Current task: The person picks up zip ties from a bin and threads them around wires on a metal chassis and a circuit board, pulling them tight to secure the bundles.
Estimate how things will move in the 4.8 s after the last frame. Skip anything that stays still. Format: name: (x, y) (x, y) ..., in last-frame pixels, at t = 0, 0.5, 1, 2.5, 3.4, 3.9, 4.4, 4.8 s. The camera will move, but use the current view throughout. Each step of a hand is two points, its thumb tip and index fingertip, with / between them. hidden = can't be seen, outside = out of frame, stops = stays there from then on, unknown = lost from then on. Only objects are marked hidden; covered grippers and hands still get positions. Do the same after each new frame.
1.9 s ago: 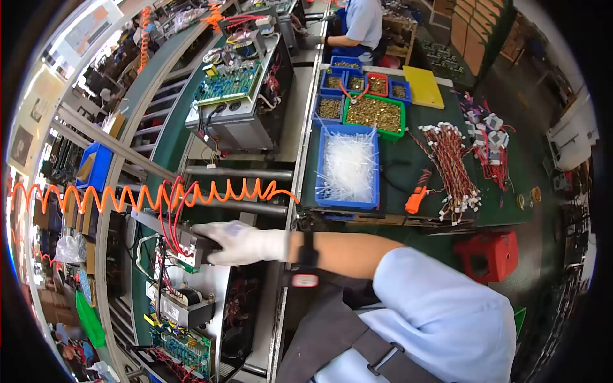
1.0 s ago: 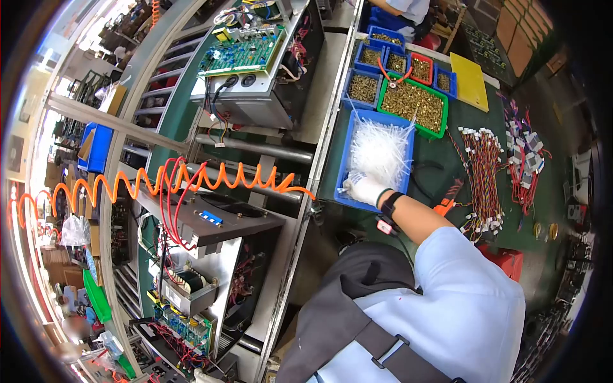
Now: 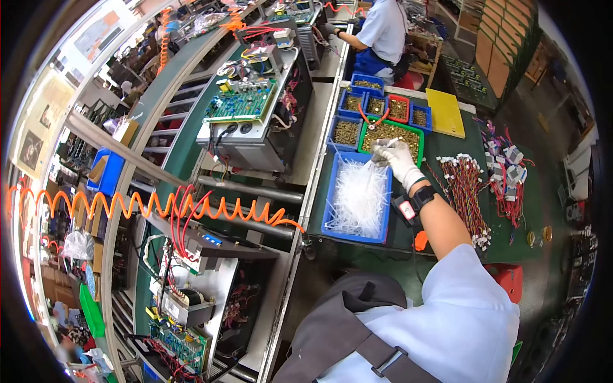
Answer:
bunch of white zip ties: (381, 153) (278, 275) (269, 345) (251, 316) (250, 291) (250, 277) stops
left hand: outside/(190, 381) (201, 377)/(180, 362) (280, 356)/(296, 352) (257, 316)/(256, 312) (249, 281)/(244, 277) (254, 284)/(251, 274) (253, 282)/(258, 273) (252, 278)/(244, 273)
right hand: (375, 145)/(374, 144) (276, 250)/(275, 247) (265, 345)/(264, 330) (248, 275)/(246, 271) (250, 274)/(249, 268) (254, 273)/(251, 270) (255, 276)/(252, 273) (262, 289)/(256, 284)

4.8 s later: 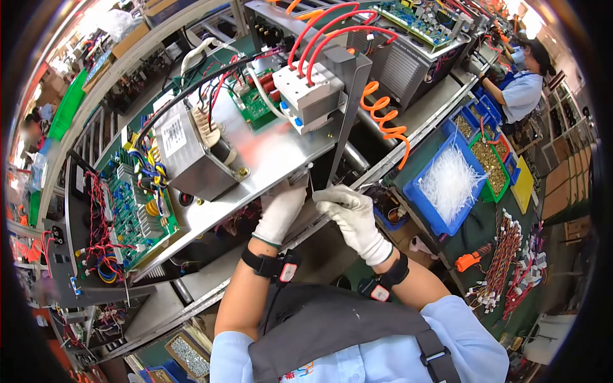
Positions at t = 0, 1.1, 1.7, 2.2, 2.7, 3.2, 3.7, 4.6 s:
bunch of white zip ties: (299, 176) hidden hidden hidden (256, 276) (257, 277) hidden hidden
white zip tie: hidden hidden hidden (246, 245) (251, 252) (268, 255) hidden hidden
left hand: (297, 183)/(292, 170) (341, 294)/(338, 297) (280, 260)/(279, 260) (239, 242)/(237, 243) (239, 240)/(242, 244) (235, 238)/(244, 241) (241, 237)/(240, 240) (231, 242)/(231, 242)
right hand: (324, 204)/(320, 191) (332, 278)/(322, 268) (281, 242)/(277, 243) (247, 236)/(240, 230) (245, 234)/(240, 231) (263, 223)/(263, 229) (248, 235)/(253, 232) (245, 238)/(241, 232)

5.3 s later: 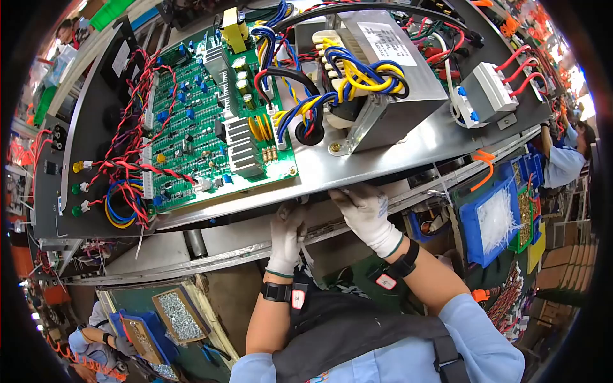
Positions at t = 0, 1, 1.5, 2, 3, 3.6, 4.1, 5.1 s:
bunch of white zip ties: (306, 255) hidden hidden hidden hidden hidden hidden (294, 260)
left hand: (302, 207)/(303, 204) (303, 213)/(301, 211) (308, 214)/(308, 208) (307, 216)/(307, 211) (307, 222)/(312, 208) (309, 230)/(308, 227) (399, 287)/(397, 283) (287, 216)/(285, 213)
right hand: (334, 198)/(333, 192) (315, 205)/(317, 196) (319, 206)/(311, 196) (322, 209)/(316, 199) (316, 214)/(299, 187) (311, 212)/(305, 188) (395, 278)/(394, 269) (345, 199)/(341, 197)

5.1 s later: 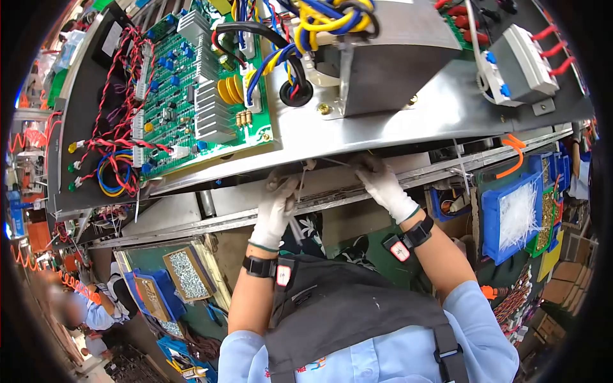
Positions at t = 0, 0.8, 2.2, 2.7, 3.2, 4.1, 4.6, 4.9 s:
bunch of white zip ties: (295, 228) (312, 208) (307, 200) (311, 200) (313, 205) hidden hidden hidden
white zip tie: (332, 161) hidden (319, 185) hidden hidden hidden hidden hidden
left hand: (291, 181)/(291, 177) (285, 166)/(301, 165) (307, 166)/(308, 163) (310, 162)/(315, 163) (313, 156)/(317, 158) (327, 172)/(335, 160) (323, 176)/(332, 161) (317, 180)/(327, 168)
right hand: (358, 167)/(354, 164) (327, 167)/(329, 156) (317, 170)/(323, 158) (330, 165)/(331, 156) (326, 164)/(335, 158) (355, 164)/(354, 156) (346, 172)/(342, 163) (343, 174)/(339, 165)

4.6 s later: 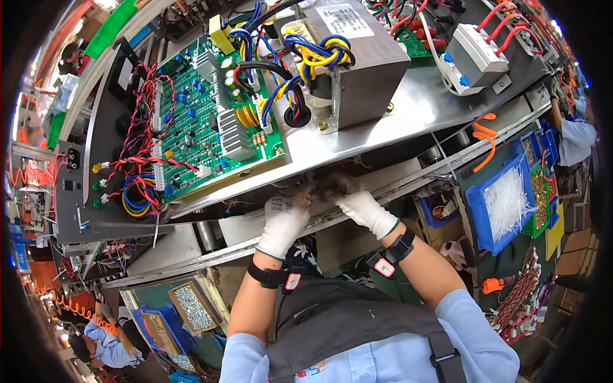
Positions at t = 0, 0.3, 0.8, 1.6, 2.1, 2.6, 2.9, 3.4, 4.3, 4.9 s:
bunch of white zip ties: hidden hidden hidden hidden hidden hidden (311, 254) (318, 241) (374, 140) outside
left hand: (306, 199)/(312, 185) (301, 205)/(308, 192) (301, 203)/(306, 191) (299, 197)/(295, 190) (299, 211)/(305, 198) (311, 211)/(308, 204) (321, 253)/(323, 247) (293, 258)/(299, 243) (412, 141)/(415, 172) outside
right hand: (325, 194)/(321, 186) (324, 195)/(319, 188) (323, 197)/(316, 186) (309, 213)/(307, 204) (311, 197)/(302, 176) (314, 198)/(312, 181) (301, 189)/(305, 182) (323, 292)/(315, 292) (479, 88)/(443, 56) (462, 4)/outside

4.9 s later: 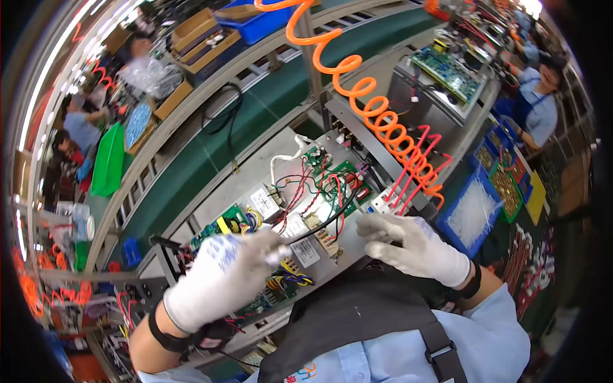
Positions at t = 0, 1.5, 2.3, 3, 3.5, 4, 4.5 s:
bunch of white zip ties: (278, 255) (296, 189) (321, 202) (309, 177) (296, 184) (303, 189) (300, 197)
left hand: (275, 254)/(278, 251) (283, 193)/(292, 183) (320, 201)/(329, 194) (315, 190)/(315, 195) (304, 189)/(305, 196) (305, 196)/(309, 194) (304, 198)/(306, 198)
right hand: (367, 253)/(360, 234) (331, 226)/(325, 227) (330, 211)/(317, 206) (336, 205)/(316, 195) (329, 182)/(308, 193) (324, 184)/(311, 200) (323, 187)/(313, 198)

